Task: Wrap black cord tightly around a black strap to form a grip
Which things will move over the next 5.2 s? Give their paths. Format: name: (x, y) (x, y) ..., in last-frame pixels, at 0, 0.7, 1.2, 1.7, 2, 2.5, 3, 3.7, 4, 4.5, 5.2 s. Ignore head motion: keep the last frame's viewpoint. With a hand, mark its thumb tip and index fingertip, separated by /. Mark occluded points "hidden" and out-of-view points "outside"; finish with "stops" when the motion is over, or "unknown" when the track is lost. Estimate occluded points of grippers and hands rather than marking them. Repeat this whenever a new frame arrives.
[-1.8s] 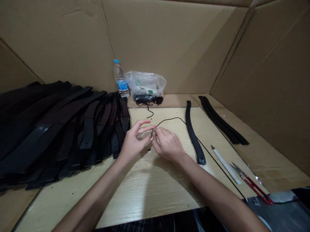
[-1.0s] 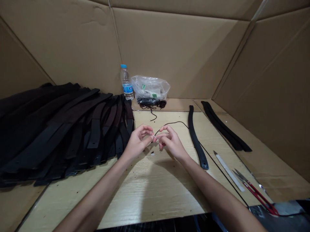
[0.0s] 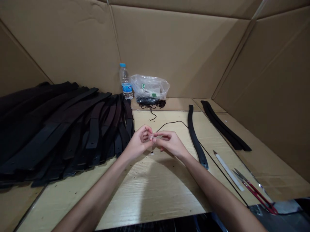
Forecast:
long black cord: (183, 122) (183, 122) (183, 123) (183, 122) (183, 122) (183, 122) (183, 122) (185, 123) (184, 122) (174, 122) (180, 123)
clear plastic wrap scrap: (154, 139) (155, 138) (156, 137) (155, 137) (155, 137) (153, 141) (153, 142) (158, 139) (160, 140) (164, 144) (173, 89)
left hand: (158, 142)/(151, 135) (155, 136)/(147, 132) (158, 137)/(154, 130) (156, 132)/(153, 130) (157, 135)/(152, 131) (153, 134)/(149, 130) (154, 139)/(152, 133) (155, 138)/(155, 135) (159, 140)/(155, 137) (157, 138)/(156, 137) (153, 135)/(152, 134)
right hand: (152, 140)/(151, 136) (155, 137)/(156, 139) (156, 135)/(156, 137) (157, 136)/(157, 137) (157, 136)/(157, 135) (158, 141)/(157, 132) (153, 142)/(154, 135) (161, 133)/(161, 129) (163, 134)/(163, 131) (170, 137)/(167, 134) (178, 103)/(179, 100)

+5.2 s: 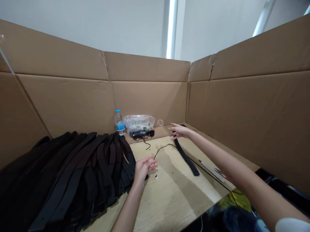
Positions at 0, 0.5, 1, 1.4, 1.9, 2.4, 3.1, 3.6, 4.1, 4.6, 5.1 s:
long black cord: (170, 144) (171, 144) (171, 145) (170, 145) (170, 156) (170, 182) (175, 162) (179, 167) (186, 171) (178, 162) (175, 162)
curved black strap: (182, 153) (182, 153) (182, 153) (182, 153) (178, 151) (168, 111) (197, 150) (181, 145) (182, 153) (179, 146) (184, 148)
left hand: (154, 160)/(154, 158) (154, 162)/(155, 158) (151, 167)/(155, 162) (151, 166)/(156, 163) (150, 160)/(153, 157) (150, 158)/(151, 156) (151, 122)/(145, 123) (157, 129)/(151, 127) (157, 129)/(152, 128) (153, 128)/(149, 128) (154, 128)/(151, 129)
right hand: (166, 131)/(165, 129) (187, 152)/(184, 150) (197, 164)/(187, 160) (191, 161)/(183, 160) (182, 157)/(179, 160) (171, 121)/(164, 115) (170, 121)/(167, 128) (165, 128)/(164, 135) (163, 133)/(157, 140) (166, 127)/(157, 132) (166, 125)/(159, 135)

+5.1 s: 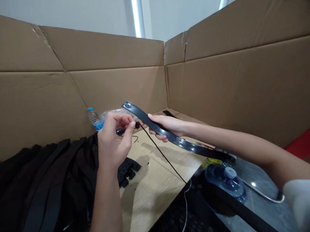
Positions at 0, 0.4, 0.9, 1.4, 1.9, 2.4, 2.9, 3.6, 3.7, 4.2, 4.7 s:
long black cord: (160, 150) (164, 157) (162, 152) (163, 154) (155, 158) (156, 160) (157, 161) (157, 164) (157, 164) (156, 164) (152, 162)
curved black strap: (167, 135) (167, 141) (173, 140) (172, 135) (174, 141) (174, 142) (178, 131) (164, 138) (164, 138) (160, 134) (146, 125)
left hand: (133, 122)/(130, 124) (140, 126)/(141, 125) (135, 122)/(132, 122) (153, 130)/(153, 123) (147, 131)/(144, 132) (145, 133)/(147, 137) (142, 134)/(142, 137) (148, 132)/(151, 128) (147, 131)/(151, 128) (143, 133)/(144, 135) (128, 126)/(129, 128)
right hand: (146, 115)/(141, 127) (143, 124)/(144, 134) (144, 135)/(149, 132) (146, 123)/(151, 125) (151, 125)/(150, 131) (155, 144)/(152, 144) (155, 133)/(148, 125) (150, 149)/(144, 136) (147, 145)/(141, 135) (147, 139)/(143, 135) (132, 128)/(126, 128)

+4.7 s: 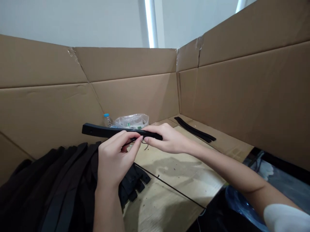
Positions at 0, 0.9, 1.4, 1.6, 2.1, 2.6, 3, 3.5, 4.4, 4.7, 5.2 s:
long black cord: (165, 183) (168, 167) (177, 175) (177, 182) (166, 173) (173, 179) (171, 182) (172, 185) (176, 184) (176, 184) (173, 193)
curved black strap: (158, 137) (160, 125) (167, 141) (172, 148) (183, 149) (178, 144) (175, 138) (178, 142) (172, 139) (174, 140) (176, 147)
left hand: (139, 137)/(140, 140) (149, 136)/(147, 136) (159, 142)/(155, 154) (157, 145)/(154, 157) (166, 145)/(168, 148) (162, 138)/(155, 147) (155, 136)/(148, 145) (157, 137)/(149, 145) (172, 148)/(165, 144) (169, 151)/(162, 150) (164, 142)/(160, 151)
right hand: (144, 140)/(137, 139) (154, 126)/(153, 131) (168, 143)/(172, 147) (170, 152)/(179, 151) (185, 153)/(192, 143) (159, 127)/(170, 122) (178, 142)/(184, 143) (181, 146)/(185, 147) (173, 146)/(175, 148) (175, 146)/(178, 146) (178, 152)/(181, 151)

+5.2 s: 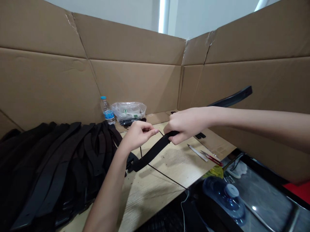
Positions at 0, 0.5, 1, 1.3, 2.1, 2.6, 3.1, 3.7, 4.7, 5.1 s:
long black cord: (161, 173) (162, 165) (166, 162) (167, 160) (167, 160) (169, 159) (172, 164) (182, 156) (166, 158) (169, 159)
curved black strap: (170, 135) (167, 135) (165, 114) (163, 112) (168, 117) (172, 119) (174, 140) (190, 80) (159, 118) (158, 116)
left hand: (159, 130)/(155, 137) (156, 124)/(153, 132) (159, 119)/(160, 126) (158, 118)/(160, 123) (166, 124)/(166, 125) (165, 126)/(158, 127) (169, 135)/(160, 139) unknown
right hand: (171, 139)/(174, 139) (169, 137)/(173, 136) (162, 118)/(167, 121) (159, 114)/(166, 120) (164, 117)/(169, 123) (170, 121)/(178, 125) (179, 143)/(188, 139) (160, 117)/(168, 118) (165, 119)/(164, 120) (162, 120)/(154, 116)

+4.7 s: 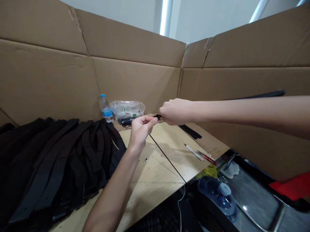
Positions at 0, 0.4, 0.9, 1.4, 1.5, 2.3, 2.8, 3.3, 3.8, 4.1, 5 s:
long black cord: (165, 155) (167, 156) (173, 150) (174, 153) (174, 152) (180, 158) (172, 155) (171, 155) (176, 151) (183, 152) (188, 160)
curved black strap: (159, 117) (158, 115) (169, 105) (173, 111) (174, 115) (186, 117) (176, 121) (168, 124) (166, 114) (172, 107) (187, 124)
left hand: (159, 118)/(155, 121) (160, 117)/(158, 120) (169, 120)/(167, 121) (168, 122)/(165, 123) (168, 122)/(166, 124) (174, 131)/(178, 133) (166, 127)/(166, 130) (168, 125)/(167, 128) (169, 121)/(169, 122) (180, 127)/(183, 129) (183, 133)/(183, 143)
right hand: (164, 118)/(163, 119) (162, 119)/(154, 114) (168, 107)/(161, 106) (169, 112)/(177, 118) (170, 116)/(178, 121) (165, 128)/(174, 127) unknown

